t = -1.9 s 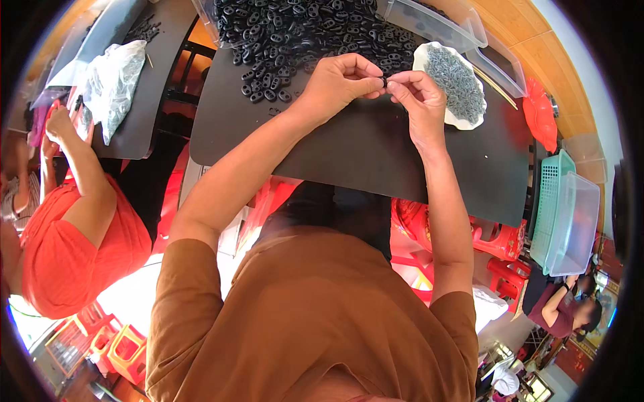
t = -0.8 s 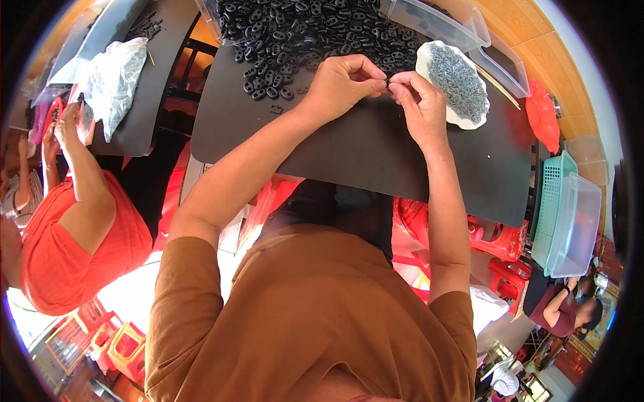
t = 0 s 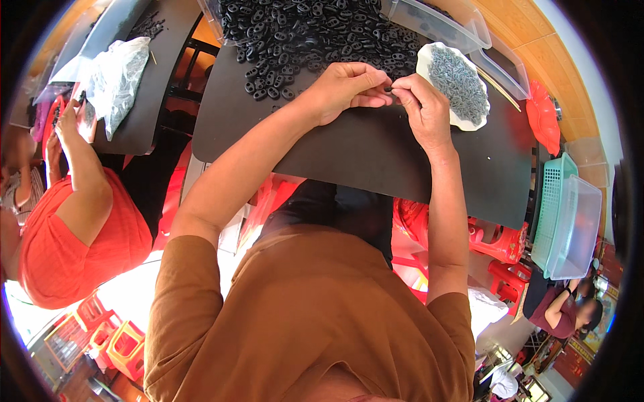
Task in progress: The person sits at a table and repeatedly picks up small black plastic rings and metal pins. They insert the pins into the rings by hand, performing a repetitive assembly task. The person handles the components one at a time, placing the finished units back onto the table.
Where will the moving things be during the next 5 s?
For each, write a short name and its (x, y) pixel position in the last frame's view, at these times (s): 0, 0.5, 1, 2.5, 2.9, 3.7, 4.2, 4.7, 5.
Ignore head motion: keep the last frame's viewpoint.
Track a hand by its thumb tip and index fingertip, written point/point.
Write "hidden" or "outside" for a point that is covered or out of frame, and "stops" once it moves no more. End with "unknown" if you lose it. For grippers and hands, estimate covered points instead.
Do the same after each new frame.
small black plastic clip: (388, 90) (386, 82) (387, 87) (372, 99) (368, 98) (364, 100) stops
black oval plastic ring: hidden hidden hidden (311, 78) (361, 89) (366, 95) (364, 99) stops
left hand: (383, 76)/(388, 82) (383, 85)/(385, 79) (385, 88)/(385, 86) (304, 79)/(313, 67) (354, 89)/(358, 82) (358, 97)/(361, 90) (356, 96)/(362, 90) (357, 100)/(362, 94) (357, 102)/(361, 97)
right hand: (396, 88)/(397, 86) (397, 89)/(397, 81) (394, 87)/(396, 87) (370, 103)/(374, 93) (367, 104)/(374, 93) (365, 107)/(375, 94) stops

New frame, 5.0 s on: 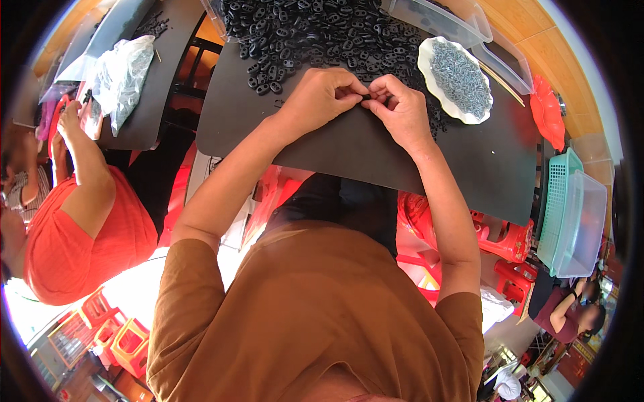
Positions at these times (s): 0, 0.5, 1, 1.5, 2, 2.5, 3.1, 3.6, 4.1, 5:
left hand: (359, 96)/(363, 91) (359, 98)/(362, 93) (359, 106)/(362, 101) (361, 106)/(364, 101) (362, 109)/(364, 104) (360, 96)/(364, 89) (352, 99)/(359, 94) (362, 114)/(373, 106) (375, 117)/(387, 99) (419, 79)/(423, 65)
right hand: (366, 103)/(373, 91) (369, 104)/(374, 97) (369, 108)/(374, 104) (371, 108)/(376, 106) (372, 110)/(376, 108) (379, 107)/(381, 98) (467, 9)/(466, 4) (442, 89)/(440, 84) (444, 73)/(446, 74) (449, 80)/(454, 74)

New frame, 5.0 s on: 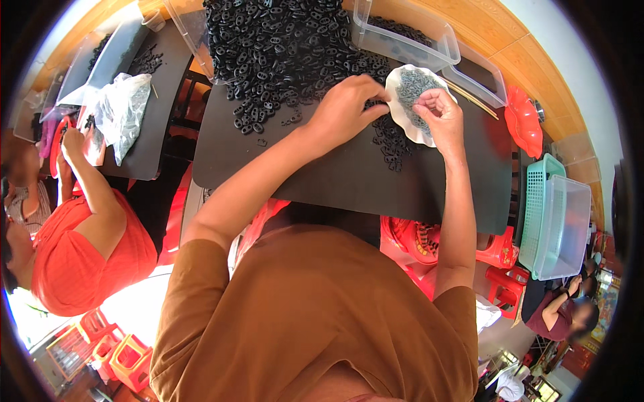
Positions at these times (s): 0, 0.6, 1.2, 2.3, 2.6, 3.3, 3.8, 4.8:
small black plastic clip: hidden hidden hidden (365, 109) (359, 109) (359, 109) (359, 114) (357, 122)
small metal pins: (417, 104) (416, 107) (424, 106) (391, 111) (366, 107) (364, 112) (363, 114) hidden
left hand: (382, 112)/(386, 98) (411, 106)/(409, 105) (399, 95)/(401, 90) (362, 114)/(363, 109) (356, 113)/(357, 103) (355, 114)/(354, 106) (353, 116)/(354, 108) (350, 123)/(353, 117)
right hand: (415, 106)/(420, 100) (414, 109)/(422, 105) (427, 107)/(424, 102) (395, 112)/(395, 106) (368, 107)/(369, 105) (365, 112)/(367, 109) (365, 115)/(366, 113) (360, 123)/(362, 119)

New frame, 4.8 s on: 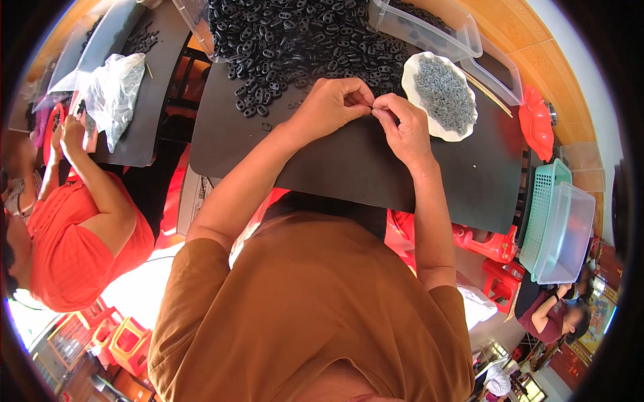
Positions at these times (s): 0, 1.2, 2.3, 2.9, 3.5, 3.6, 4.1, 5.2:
small black plastic clip: (372, 109) (373, 104) (375, 84) (377, 106) (382, 105) (380, 106) (367, 100) (366, 100)
black oval plastic ring: hidden hidden hidden hidden (359, 75) (360, 87) (365, 90) (363, 97)
left hand: (365, 109)/(368, 103) (365, 104)/(366, 100) (368, 85)/(369, 79) (346, 92)/(349, 81) (355, 81)/(358, 76) (353, 85)/(358, 79) (356, 92)/(361, 82) (356, 101)/(360, 92)
right hand: (376, 110)/(378, 106) (377, 107)/(378, 108) (376, 89)/(380, 88) (379, 112)/(383, 111) (381, 111)/(385, 100) (379, 112)/(382, 102) (370, 105)/(372, 101) (367, 104)/(373, 98)

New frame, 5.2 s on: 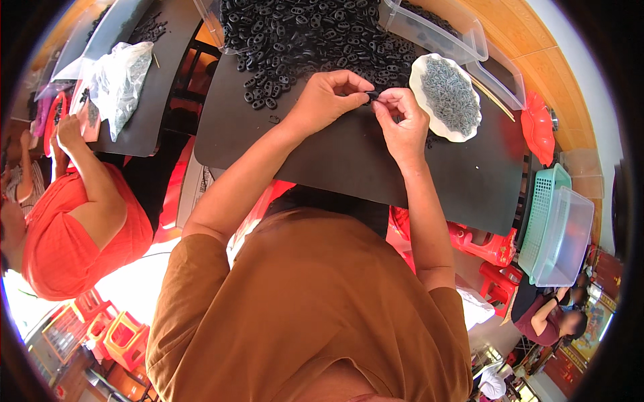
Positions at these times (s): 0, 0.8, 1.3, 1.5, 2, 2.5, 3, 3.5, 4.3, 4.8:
small black plastic clip: (374, 97) (368, 115) (368, 117) (368, 118) (365, 118) (365, 119) (366, 120) (366, 121) (370, 106) (371, 104)
black oval plastic ring: (371, 94) (367, 115) (367, 117) (367, 118) (364, 118) (364, 119) (365, 120) (365, 121) (368, 106) (365, 98)
left hand: (364, 98)/(368, 90) (360, 115)/(365, 108) (360, 117)/(364, 111) (359, 118)/(363, 112) (357, 120)/(360, 114) (356, 123)/(358, 119) (357, 122)/(358, 119) (359, 119)/(362, 113) (363, 113)/(367, 103) (356, 99)/(359, 93)
right hand: (375, 102)/(381, 96) (367, 120)/(374, 110) (369, 123)/(376, 116) (369, 122)/(374, 118) (370, 122)/(374, 121) (370, 126)/(372, 126) (370, 127)/(372, 127) (369, 124)/(373, 120) (373, 108)/(375, 108) (375, 104)/(374, 93)

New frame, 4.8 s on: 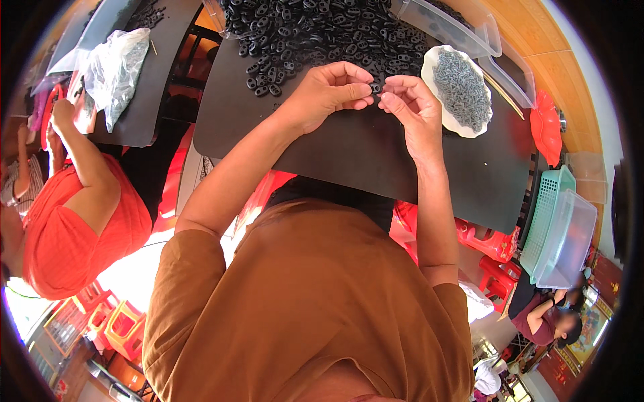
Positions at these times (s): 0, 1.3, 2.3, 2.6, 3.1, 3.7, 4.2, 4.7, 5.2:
left hand: (366, 88)/(370, 82) (371, 92)/(375, 89) (368, 92)/(370, 87) (369, 98)/(370, 93) (369, 98)/(371, 93) (365, 103)/(369, 95) (363, 103)/(366, 98) (362, 101)/(366, 95) (363, 106)/(365, 101)
right hand: (386, 94)/(386, 83) (382, 89)/(381, 85) (375, 101)/(379, 91) (374, 103)/(377, 93) (373, 104)/(377, 97) (380, 102)/(380, 83) (378, 103)/(378, 86) (380, 102)/(381, 84) (378, 105)/(378, 90)

